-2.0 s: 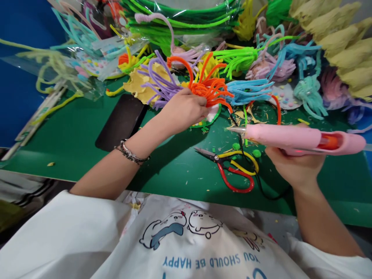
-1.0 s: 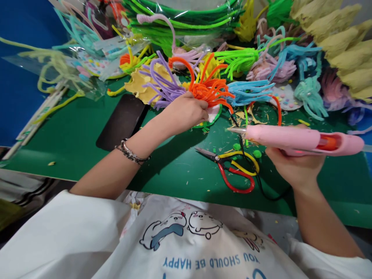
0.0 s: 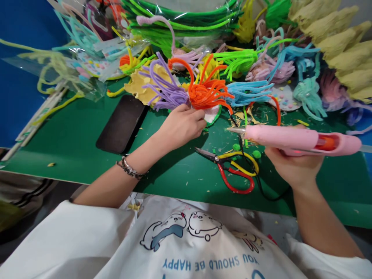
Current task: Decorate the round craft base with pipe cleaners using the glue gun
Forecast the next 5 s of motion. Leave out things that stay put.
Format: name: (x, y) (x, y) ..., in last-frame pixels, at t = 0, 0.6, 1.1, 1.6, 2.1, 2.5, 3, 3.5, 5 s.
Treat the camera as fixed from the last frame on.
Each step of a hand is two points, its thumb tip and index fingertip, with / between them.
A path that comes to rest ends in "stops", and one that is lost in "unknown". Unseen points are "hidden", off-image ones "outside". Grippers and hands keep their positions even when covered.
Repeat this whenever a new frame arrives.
small green pipe cleaner piece: hidden (220, 128) (223, 131) (222, 130) (222, 129) (222, 130) (223, 131) (214, 120) hidden
left hand: (200, 125)/(196, 129) (228, 131)/(217, 132) (230, 135)/(217, 137) (234, 134)/(216, 135) (233, 133)/(214, 134) (235, 133)/(215, 134) (235, 135)/(214, 136) (213, 122)/(208, 125) (202, 117)/(199, 120)
right hand: (265, 143)/(276, 142) (262, 143)/(273, 142) (264, 144)/(272, 140) (263, 144)/(271, 139) (264, 143)/(270, 138) (265, 143)/(270, 137) (265, 143)/(270, 138) (266, 142)/(273, 137) (266, 143)/(275, 137)

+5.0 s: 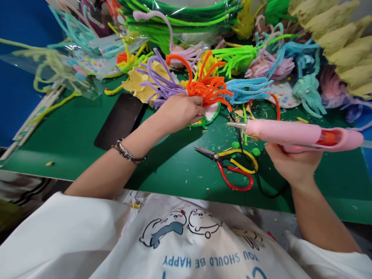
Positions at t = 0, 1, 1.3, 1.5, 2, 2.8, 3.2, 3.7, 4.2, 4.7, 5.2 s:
pink hot glue gun: (300, 136) (292, 130) (302, 125) (309, 124) (305, 125) (299, 126) (298, 125) (289, 121) (287, 122) stops
round craft base with orange and purple pipe cleaner swans: (195, 96) (195, 96) (195, 96) (193, 99) (190, 102) (189, 108) (190, 109) (192, 109) (190, 109) stops
left hand: (201, 115)/(199, 118) (170, 125)/(165, 131) (181, 130)/(184, 120) (182, 129)/(186, 123) (173, 131)/(177, 129) (175, 122)/(166, 118) (169, 113)/(168, 117) (175, 120)/(170, 116) (171, 124)/(174, 119) (168, 121)/(170, 121) (169, 122)/(169, 124)
right hand: (265, 140)/(274, 134) (260, 129)/(276, 134) (266, 124)/(283, 129) (271, 121)/(285, 128) unknown

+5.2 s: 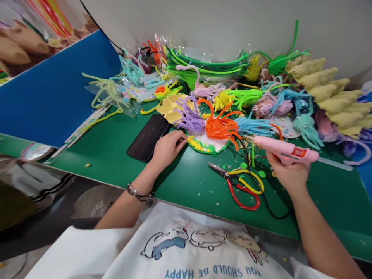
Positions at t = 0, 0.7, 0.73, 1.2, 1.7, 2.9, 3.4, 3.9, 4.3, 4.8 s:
pink hot glue gun: (286, 150) (284, 151) (283, 151) (286, 153) (294, 153) (291, 152) stops
round craft base with orange and purple pipe cleaner swans: (209, 133) (209, 132) (209, 133) (215, 133) hidden (207, 158) (203, 154) (208, 154) (208, 156) (208, 132)
left hand: (187, 140)/(186, 142) (190, 133)/(188, 135) (191, 133)/(188, 135) (200, 129)/(198, 127) unknown

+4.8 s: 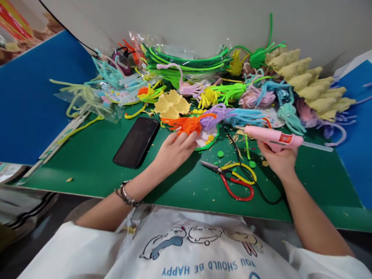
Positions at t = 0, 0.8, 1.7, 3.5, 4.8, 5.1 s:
pink hot glue gun: (276, 139) (279, 144) (271, 154) (285, 148) (272, 152) (274, 150)
small green pipe cleaner coil: (220, 153) (207, 145) (216, 150) (215, 152) (214, 151) (218, 155)
left hand: (189, 146)/(193, 150) (208, 148)/(211, 145) (222, 154)/(216, 152) (221, 156)/(214, 153) (218, 154)/(214, 151) (221, 158)/(217, 157)
right hand: (258, 140)/(268, 145) (256, 144)/(267, 147) (248, 157)/(256, 154) (255, 153)/(265, 150) (249, 157)/(257, 154) (250, 155)/(259, 148)

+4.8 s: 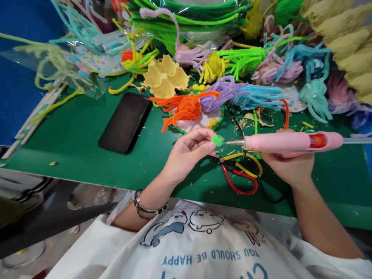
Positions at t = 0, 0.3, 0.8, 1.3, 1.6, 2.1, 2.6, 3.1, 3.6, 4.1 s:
pink hot glue gun: (291, 144) (294, 142) (291, 144) (287, 143) (288, 137) (297, 137) (300, 138) (300, 138) (304, 137) (317, 128)
small green pipe cleaner coil: (217, 140) (221, 146) (223, 149) (221, 146) (205, 140) (195, 130) (195, 129) hidden hidden hidden
left hand: (222, 144)/(217, 140) (226, 151)/(220, 147) (230, 156)/(221, 148) (230, 152)/(219, 148) (207, 144)/(200, 142) (191, 134)/(194, 130) (191, 130)/(193, 129) (190, 131)/(195, 129) (191, 133)/(190, 135) (202, 150)/(204, 143)
right hand: (259, 148)/(269, 145) (261, 145)/(273, 138) (260, 148)/(269, 144) (259, 147)/(269, 144) (263, 141)/(271, 144) (265, 141)/(277, 144) (265, 142)/(276, 146) (265, 140)/(276, 143) (268, 140)/(280, 142) (280, 130)/(298, 138)

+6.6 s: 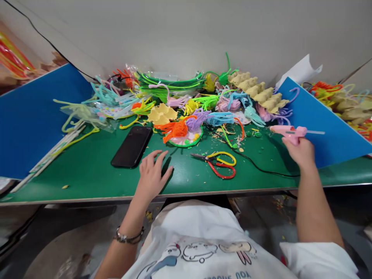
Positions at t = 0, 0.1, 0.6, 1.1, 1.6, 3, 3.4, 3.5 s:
pink hot glue gun: hidden (291, 135) (295, 139) (296, 142) stops
left hand: (170, 165)/(167, 153) (170, 166)/(168, 153) (172, 167)/(171, 154) (170, 165)/(170, 155) (163, 170)/(168, 163) (165, 163)/(167, 158) (173, 135)/(170, 129) (176, 131)/(172, 126)

